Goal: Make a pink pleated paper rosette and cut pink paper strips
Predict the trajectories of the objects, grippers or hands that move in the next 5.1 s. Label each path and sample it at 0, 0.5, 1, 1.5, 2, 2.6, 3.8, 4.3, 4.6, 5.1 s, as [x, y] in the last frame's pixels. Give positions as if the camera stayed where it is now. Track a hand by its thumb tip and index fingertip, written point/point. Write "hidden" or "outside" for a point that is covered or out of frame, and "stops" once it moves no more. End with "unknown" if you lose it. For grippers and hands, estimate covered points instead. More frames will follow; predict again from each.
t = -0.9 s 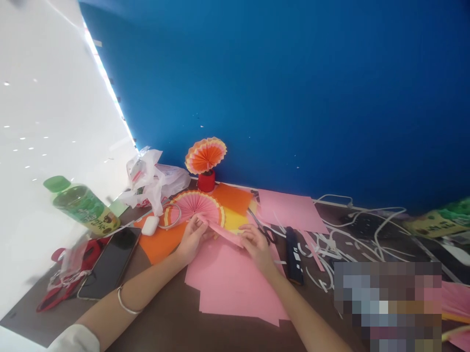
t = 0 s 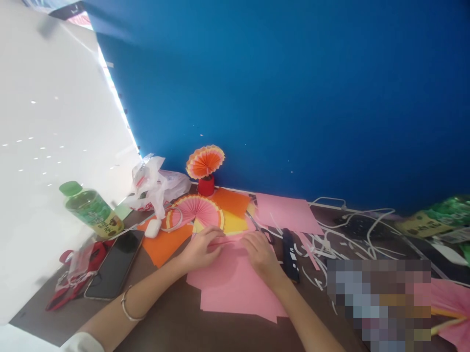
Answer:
left hand: [220, 245]/[225, 239] [219, 255]/[227, 255] [215, 248]/[216, 250] [214, 248]/[220, 251] [214, 248]/[221, 251] [220, 247]/[221, 250] [218, 244]/[217, 249] [220, 251]/[227, 248] [234, 276]/[236, 251] [231, 275]/[234, 251]
right hand: [247, 243]/[239, 244] [239, 256]/[235, 257] [238, 253]/[238, 258] [239, 253]/[236, 257] [238, 251]/[236, 257] [240, 250]/[239, 255] [236, 246]/[243, 255] [235, 246]/[242, 255] [237, 245]/[241, 255] [246, 249]/[249, 256]

